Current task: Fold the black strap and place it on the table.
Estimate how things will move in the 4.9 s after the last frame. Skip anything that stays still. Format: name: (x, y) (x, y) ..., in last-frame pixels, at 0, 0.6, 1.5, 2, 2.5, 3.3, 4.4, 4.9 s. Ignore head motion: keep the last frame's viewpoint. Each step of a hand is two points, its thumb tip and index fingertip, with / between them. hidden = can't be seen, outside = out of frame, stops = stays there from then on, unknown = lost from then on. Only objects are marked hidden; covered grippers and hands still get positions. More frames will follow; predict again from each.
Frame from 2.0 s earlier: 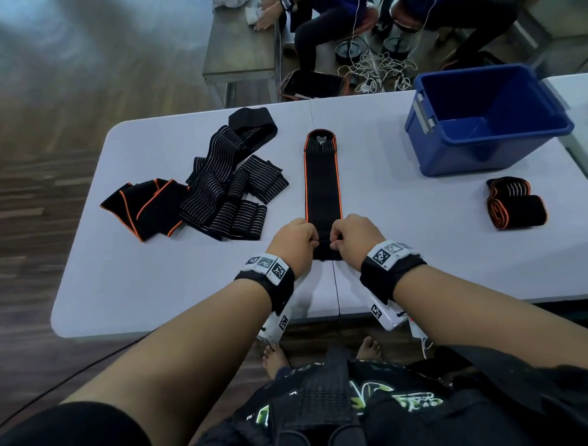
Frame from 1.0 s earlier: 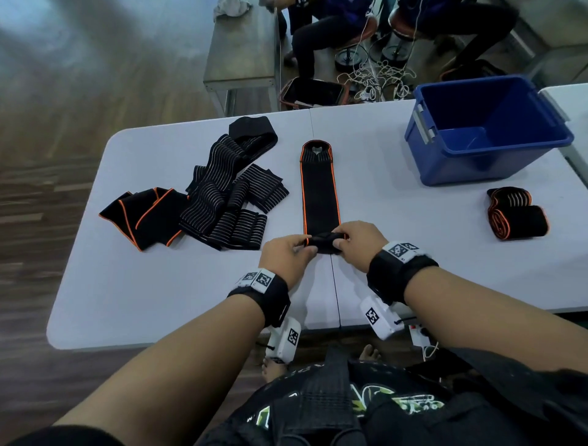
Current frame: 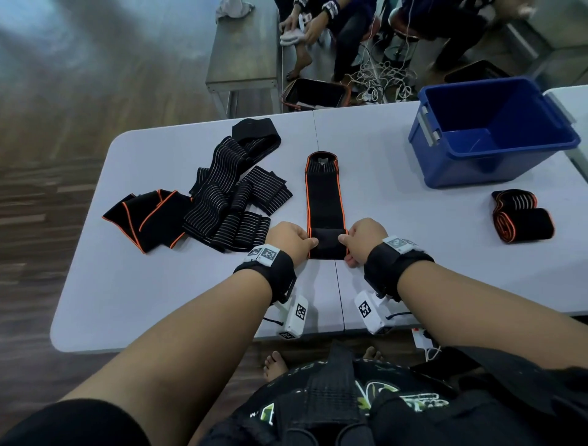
black strap with orange edges: (324, 208) (323, 209) (326, 213) (319, 221) (321, 221) (327, 227) (380, 225) (474, 228)
left hand: (316, 238)/(309, 244) (306, 242)/(313, 234) (312, 237)/(308, 251) (312, 242)/(298, 234) (296, 263)/(306, 241) (314, 254)/(314, 229) (364, 227)/(366, 220) (464, 237)/(465, 233)
right hand: (342, 237)/(346, 243) (337, 236)/(342, 235) (337, 232)/(346, 247) (337, 233)/(340, 225) (326, 253)/(334, 236) (340, 256)/(339, 234) (406, 228)/(417, 239) (510, 245)/(507, 240)

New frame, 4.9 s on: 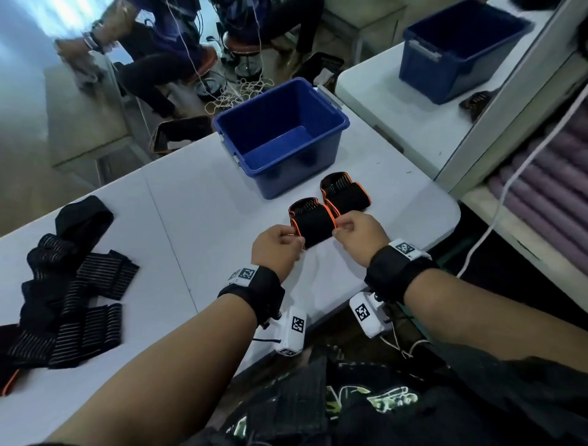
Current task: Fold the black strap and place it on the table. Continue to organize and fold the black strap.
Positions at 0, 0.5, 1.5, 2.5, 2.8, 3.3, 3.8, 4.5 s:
black strap with white stripes: (69, 331) (69, 331) (79, 328) (111, 348) (124, 339) (94, 351) outside outside
left hand: (299, 239)/(298, 235) (220, 270)/(217, 266) (117, 336)/(97, 342) (73, 304)/(76, 302) (117, 283)/(118, 276) (63, 263)/(79, 261) outside outside
right hand: (334, 230)/(335, 224) (239, 254)/(241, 253) (124, 323)/(127, 326) (139, 301)/(132, 305) (173, 292)/(165, 291) (154, 287)/(147, 289) outside outside

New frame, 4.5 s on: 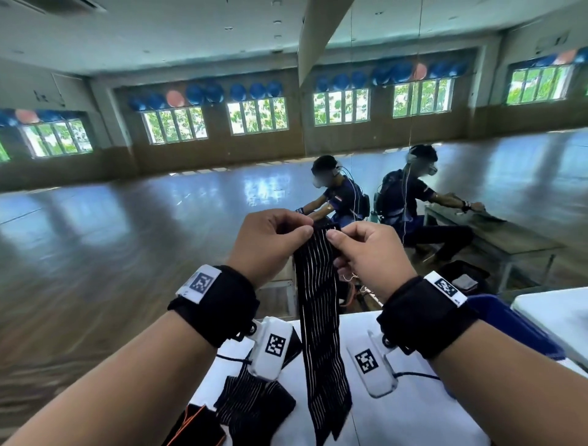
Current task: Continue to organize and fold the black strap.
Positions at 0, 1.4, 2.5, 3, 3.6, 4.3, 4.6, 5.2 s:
black strap with white stripes: (322, 331) (352, 326) outside outside outside outside outside (351, 444)
left hand: (311, 230)/(312, 226) (336, 283)/(342, 257) (323, 362)/(323, 349) (333, 418)/(330, 423) outside outside outside outside
right hand: (330, 232)/(334, 245) (354, 353)/(356, 341) outside outside outside outside outside outside

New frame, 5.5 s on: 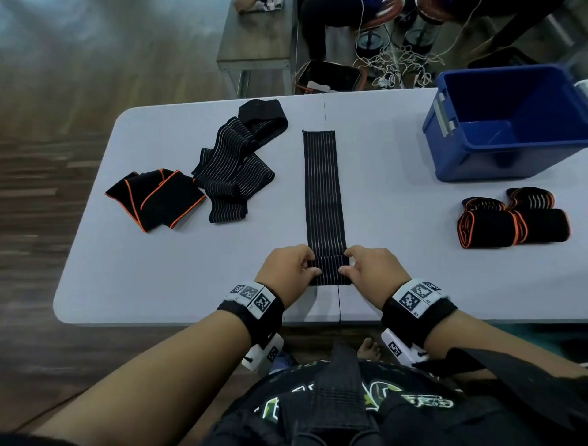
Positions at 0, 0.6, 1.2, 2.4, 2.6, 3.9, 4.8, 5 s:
black strap with white stripes: (324, 210) (325, 209) (324, 205) (323, 203) (320, 204) (326, 207) (327, 225) (326, 225)
left hand: (318, 266)/(313, 256) (314, 280)/(315, 259) (313, 248)/(305, 240) (315, 244)/(310, 252) (315, 239)/(304, 258) (314, 241)/(313, 229) (315, 237)/(309, 234) (307, 249)/(314, 234)
right hand: (340, 264)/(345, 253) (337, 280)/(339, 259) (350, 252)/(354, 268) (348, 245)/(346, 246) (346, 239)/(348, 250) (340, 239)/(344, 228) (344, 242)/(352, 233) (339, 246)/(346, 232)

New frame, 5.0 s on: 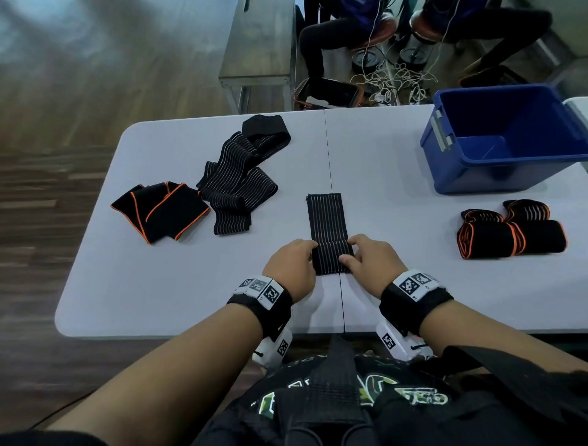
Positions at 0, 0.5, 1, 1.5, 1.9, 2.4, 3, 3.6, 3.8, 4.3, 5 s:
black strap with white stripes: (329, 236) (327, 233) (330, 250) (329, 246) (327, 244) (330, 249) (366, 249) (430, 243) stops
black strap with white stripes: (241, 200) (241, 200) (241, 200) (241, 200) (241, 200) (241, 200) (241, 200) (241, 200) (241, 200) (240, 205) (255, 222)
left hand: (310, 260)/(317, 245) (312, 251)/(313, 249) (316, 248)/(307, 273) (316, 246)/(307, 252) (325, 262)/(313, 228) (326, 263)/(324, 242) (356, 240)/(345, 247) (418, 248)/(411, 235) (365, 236)/(365, 229) (230, 240)/(229, 222) (227, 233)/(232, 235)
right hand: (341, 257)/(348, 243) (342, 251)/(345, 252) (344, 245)/(356, 260) (335, 250)/(349, 243) (331, 256)/(343, 214) (335, 262)/(334, 227) (377, 251)/(389, 253) (457, 258)/(466, 247) (437, 244)/(442, 231) (299, 239)/(296, 235) (257, 242)/(256, 220)

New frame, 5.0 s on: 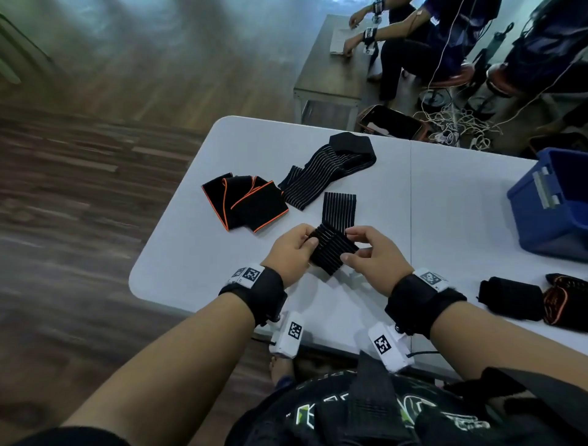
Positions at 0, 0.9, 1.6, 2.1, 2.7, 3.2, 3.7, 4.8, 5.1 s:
black strap with white stripes: (334, 235) (344, 232) (358, 242) (365, 238) (383, 251) (385, 240) (394, 196) (460, 157) (458, 160)
black strap with white stripes: (310, 177) (310, 177) (320, 178) (345, 183) (326, 230) (352, 214) (397, 194) (478, 151) (469, 154)
left hand: (312, 239)/(319, 242) (321, 202)/(320, 211) (326, 172)/(312, 169) (334, 186)/(347, 161) (337, 212)/(336, 213) (360, 188)/(372, 183) (398, 145)/(407, 136) (505, 68)/(544, 29) (496, 50)/(533, 15)
right hand: (344, 255)/(345, 234) (360, 237)/(357, 236) (384, 256)/(381, 253) (401, 236)/(397, 234) (404, 231)/(402, 231) (424, 212)/(429, 204) (434, 169)/(455, 163) (490, 156)/(510, 147) (434, 256)/(440, 243)

